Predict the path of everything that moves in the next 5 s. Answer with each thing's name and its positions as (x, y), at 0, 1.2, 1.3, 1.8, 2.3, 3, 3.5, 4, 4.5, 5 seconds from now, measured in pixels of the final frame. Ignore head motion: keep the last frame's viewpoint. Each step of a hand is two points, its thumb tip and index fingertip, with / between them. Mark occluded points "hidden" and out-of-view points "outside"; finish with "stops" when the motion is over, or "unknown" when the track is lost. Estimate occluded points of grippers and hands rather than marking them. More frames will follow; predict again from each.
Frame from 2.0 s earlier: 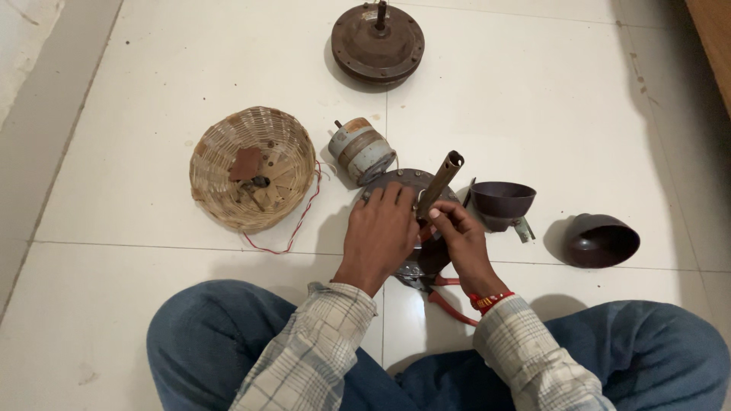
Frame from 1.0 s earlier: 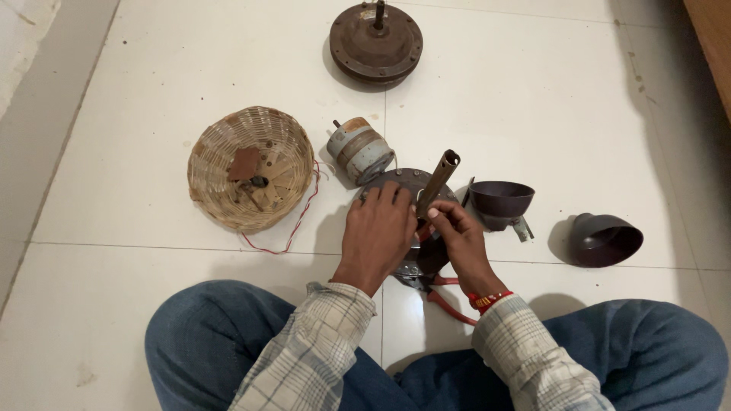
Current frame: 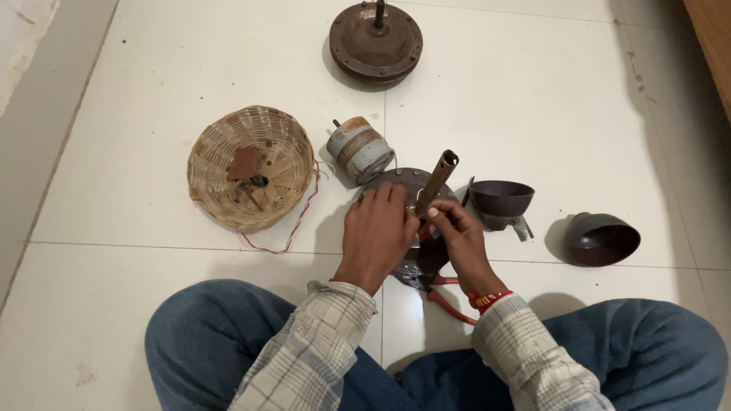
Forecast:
left hand: (409, 212)/(399, 206) (404, 195)/(397, 189) (420, 205)/(416, 197) (427, 210)/(424, 203) (431, 212)/(425, 203) (437, 211)/(428, 203) (435, 221)/(433, 210) (437, 218)/(431, 210) (438, 217)/(431, 209) (434, 223)/(429, 212)
right hand: (432, 211)/(424, 208) (443, 206)/(436, 205) (458, 208)/(455, 202) (454, 214)/(445, 207) (450, 216)/(444, 210) (456, 215)/(451, 212) (460, 209)/(450, 211) (499, 204)/(460, 205) (499, 203)/(459, 209) (451, 219)/(447, 211)

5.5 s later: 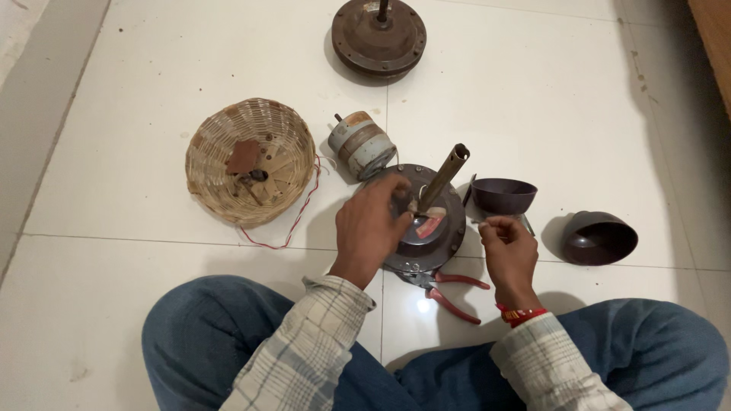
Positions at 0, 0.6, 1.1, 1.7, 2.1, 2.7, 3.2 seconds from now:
dark ceiling fan motor with metal downrod: (416, 218) (417, 219) (416, 218) (414, 216) (402, 212) (399, 210) (394, 210)
small metal bolt: (477, 224) (464, 238) stops
long dark screwdriver: (467, 196) (467, 196) (467, 196) (467, 196) (462, 228) (518, 290) (522, 289)
left hand: (410, 216)/(405, 186) (412, 217)/(410, 197) (416, 215)/(413, 202) (409, 210)/(397, 203) (393, 199)/(379, 192) (388, 192)/(376, 184) (378, 194)/(364, 186)
right hand: (483, 225)/(486, 223) (473, 223)/(473, 217) (469, 231)/(472, 217) (433, 270)/(444, 267) (445, 253)/(458, 258) (459, 274)/(435, 282) (417, 287)/(405, 301)

